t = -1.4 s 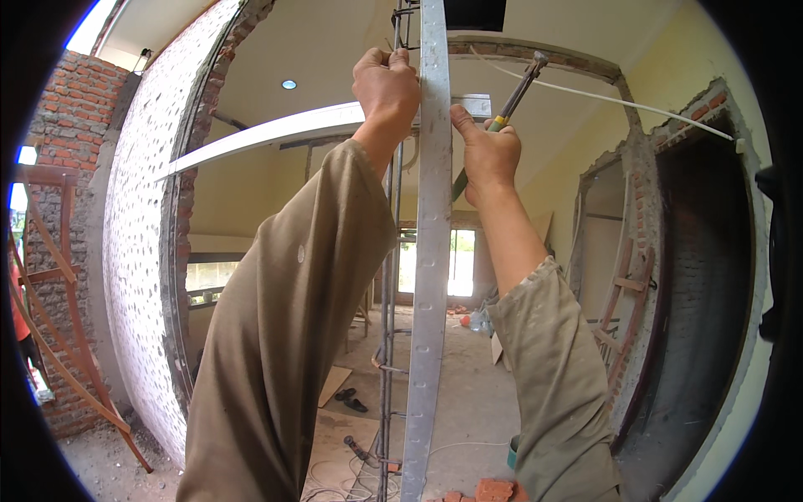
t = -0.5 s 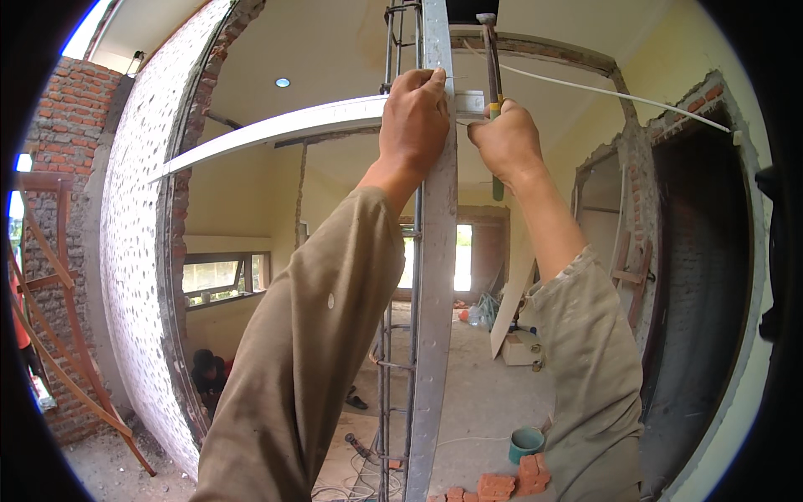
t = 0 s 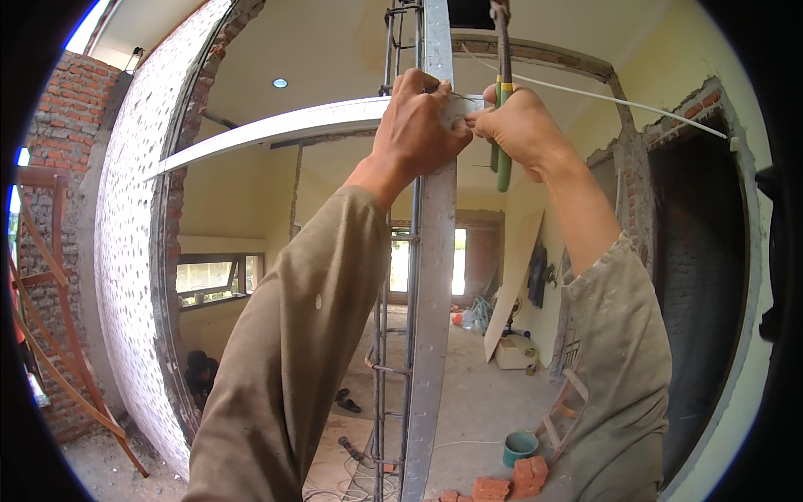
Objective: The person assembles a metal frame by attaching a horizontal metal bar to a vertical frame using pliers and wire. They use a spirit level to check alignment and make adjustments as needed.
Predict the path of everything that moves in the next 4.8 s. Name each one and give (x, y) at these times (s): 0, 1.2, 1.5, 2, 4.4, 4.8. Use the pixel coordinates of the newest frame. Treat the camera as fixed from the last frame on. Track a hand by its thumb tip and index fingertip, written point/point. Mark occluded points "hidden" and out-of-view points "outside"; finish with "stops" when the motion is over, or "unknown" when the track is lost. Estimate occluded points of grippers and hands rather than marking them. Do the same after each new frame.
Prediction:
pincer pliers with green and yellow handles: (504, 83) (609, 114) (553, 178) (541, 105) hidden hidden
black and orange spirit level: hidden hidden hidden hidden (340, 485) (369, 437)
short silver metal bar: (314, 119) (317, 116) (316, 114) (302, 117) hidden (168, 194)
thin tie wire: (462, 98) (474, 76) (477, 73) (474, 72) hidden hidden
left hand: (462, 124)/(444, 81) (457, 94)/(452, 91) (455, 88)/(447, 92) (460, 75)/(442, 83) (330, 475)/(338, 476) (357, 416)/(364, 416)
right hand: (475, 118)/(481, 101) (588, 117)/(592, 131) (554, 192)/(562, 179) (568, 112)/(556, 92) unknown

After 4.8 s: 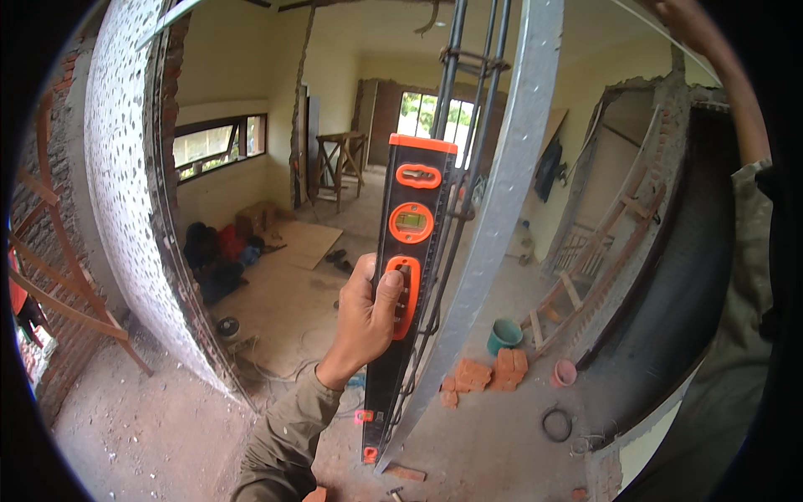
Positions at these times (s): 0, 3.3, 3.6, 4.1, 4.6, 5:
pincer pliers with green and yellow handles: hidden hidden outside outside (624, 6) (614, 24)
black and orange spirit level: (397, 299) (443, 261) (434, 253) stops
left hand: (395, 271)/(399, 271) (401, 423)/(391, 403) (380, 356)/(361, 328) (545, 20)/(500, 19) (542, 22)/(508, 40) (541, 23)/(501, 42)

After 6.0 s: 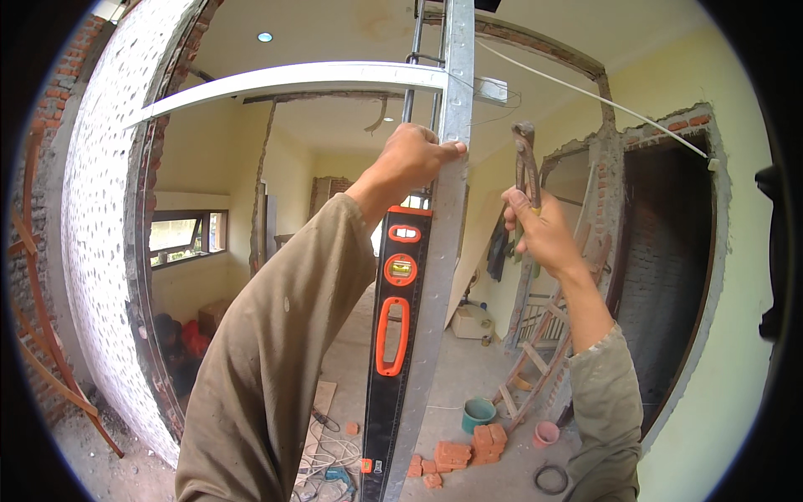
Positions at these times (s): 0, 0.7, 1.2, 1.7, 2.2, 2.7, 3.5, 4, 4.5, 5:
pincer pliers with green and yellow handles: (528, 186) (527, 186) (545, 201) (548, 221) (548, 231) (517, 383) (540, 131) (538, 122) (537, 109) (535, 100)
left hand: (463, 145)/(432, 169) (463, 145)/(434, 163) (465, 143)/(437, 157) (467, 143)/(439, 154) (466, 143)/(438, 152) (461, 146)/(435, 162) stops
right hand: (512, 189)/(505, 201) (509, 186)/(508, 198) (525, 204)/(522, 218) (528, 223)/(528, 236) (535, 228)/(533, 237) (516, 379)/(514, 370) (573, 163)/(547, 113) (572, 145)/(546, 99) (571, 129)/(548, 89) (569, 109)/(545, 80)

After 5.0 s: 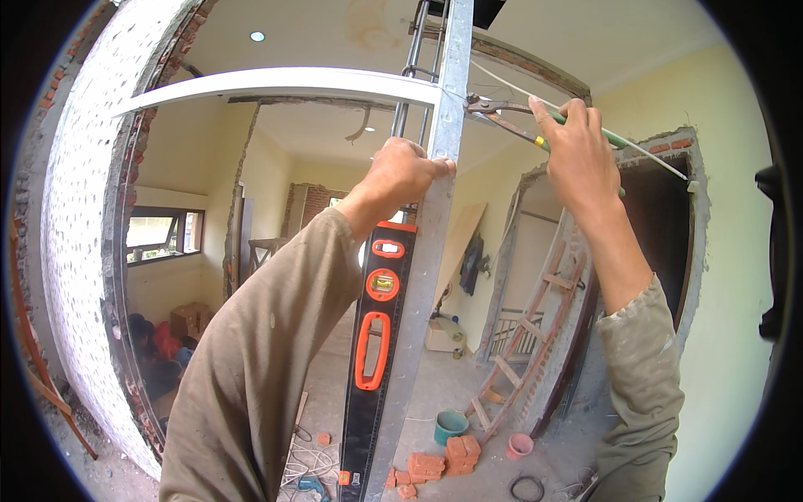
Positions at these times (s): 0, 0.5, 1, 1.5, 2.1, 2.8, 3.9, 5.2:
pincer pliers with green and yellow handles: (527, 123) (532, 142) (536, 124) (533, 104) (535, 97) (541, 121) (526, 167) (607, 150)
short silver metal bar: (304, 79) (304, 79) (304, 85) (311, 74) (318, 71) (322, 68) (300, 72) (308, 72)
thin tie wire: (468, 100) (472, 109) (479, 96) (477, 73) (475, 70) (485, 85) (489, 95) (487, 96)
left hand: (452, 164)/(425, 182) (451, 164)/(423, 180) (453, 147)/(415, 111) (461, 124)/(424, 100) (458, 89)/(428, 74) (475, 89)/(457, 65) (468, 89)/(462, 88) (469, 92)/(458, 84)
right hand: (560, 134)/(539, 105) (548, 166)/(555, 154) (551, 146)/(564, 139) (549, 124)/(561, 122) (550, 120)/(561, 116) (536, 139)/(548, 144) (542, 195)/(513, 172) (608, 178)/(596, 153)

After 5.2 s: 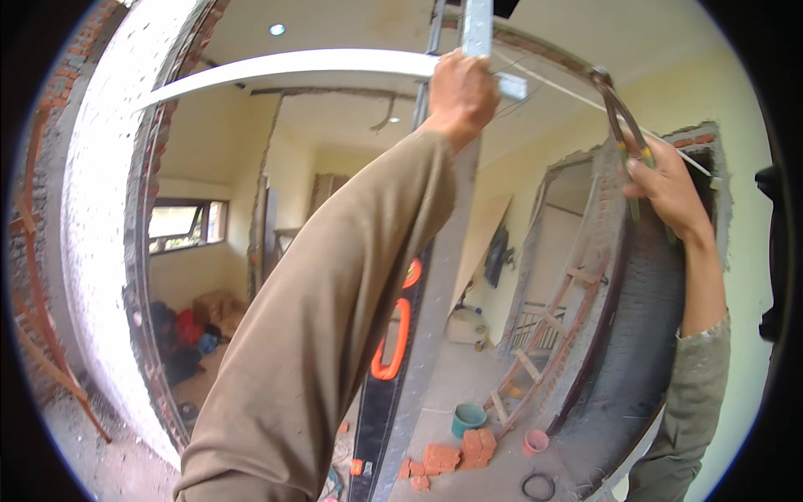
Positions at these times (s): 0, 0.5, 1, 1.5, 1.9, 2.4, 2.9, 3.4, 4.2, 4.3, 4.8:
pincer pliers with green and yellow handles: (630, 138) (566, 66) (583, 111) (568, 95) (563, 89) (560, 85) (553, 82) (557, 77) (556, 80) (557, 83) (556, 73)
thin tie wire: (509, 83) (509, 83) (511, 96) (504, 79) (501, 80) (499, 77) (496, 73) (498, 72) (494, 74) stops
left hand: (491, 79)/(480, 70) (494, 80)/(479, 60) (496, 81)/(482, 59) (494, 80)/(480, 57) (493, 81)/(481, 57) (493, 82)/(480, 58) (490, 80)/(479, 56) (493, 82)/(483, 58) (489, 87)/(477, 53) stops
right hand: (632, 166)/(619, 140) (598, 73)/(569, 47) (614, 120)/(590, 96) (595, 105)/(577, 84) (595, 100)/(567, 75) (583, 89)/(573, 88) (582, 90)/(572, 89) (592, 83)/(560, 59) (561, 103)/(587, 98) (561, 114)/(581, 102) (561, 81)/(570, 61)

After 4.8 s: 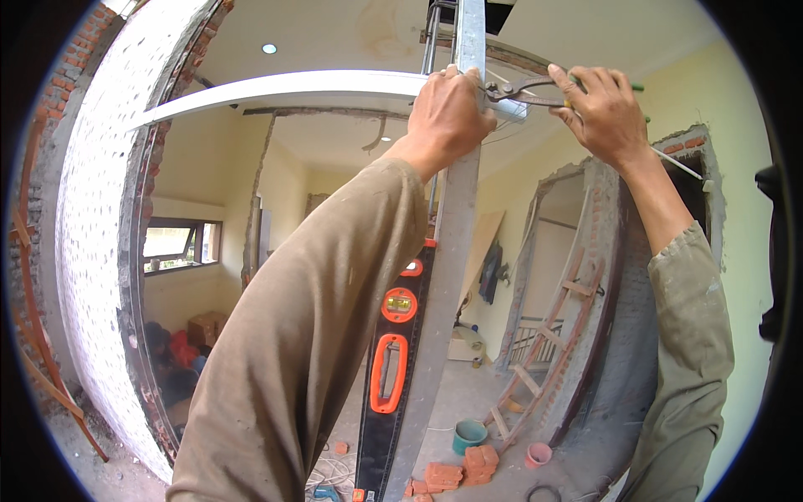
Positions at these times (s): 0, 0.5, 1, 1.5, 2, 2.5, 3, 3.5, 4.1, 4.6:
pincer pliers with green and yellow handles: (552, 94) (550, 123) (550, 135) (540, 128) (538, 120) (537, 120) (535, 124) (538, 124) (547, 127) (521, 165)
thin tie wire: (488, 90) (486, 98) (473, 86) (468, 89) (482, 97) stops
left hand: (487, 113)/(469, 70) (486, 114)/(459, 75) (537, 112)/(523, 81) (512, 152)/(503, 102) (477, 147)/(441, 146) (488, 153)/(448, 146) (487, 158)/(452, 154) stops
right hand: (557, 102)/(566, 82) (548, 152)/(572, 138) (551, 152)/(559, 119) (545, 144)/(550, 107) (547, 137)/(553, 102) (544, 139)/(550, 101) (544, 145)/(548, 106) (547, 139)/(549, 106) (546, 162)/(563, 157) (495, 191)/(516, 188)

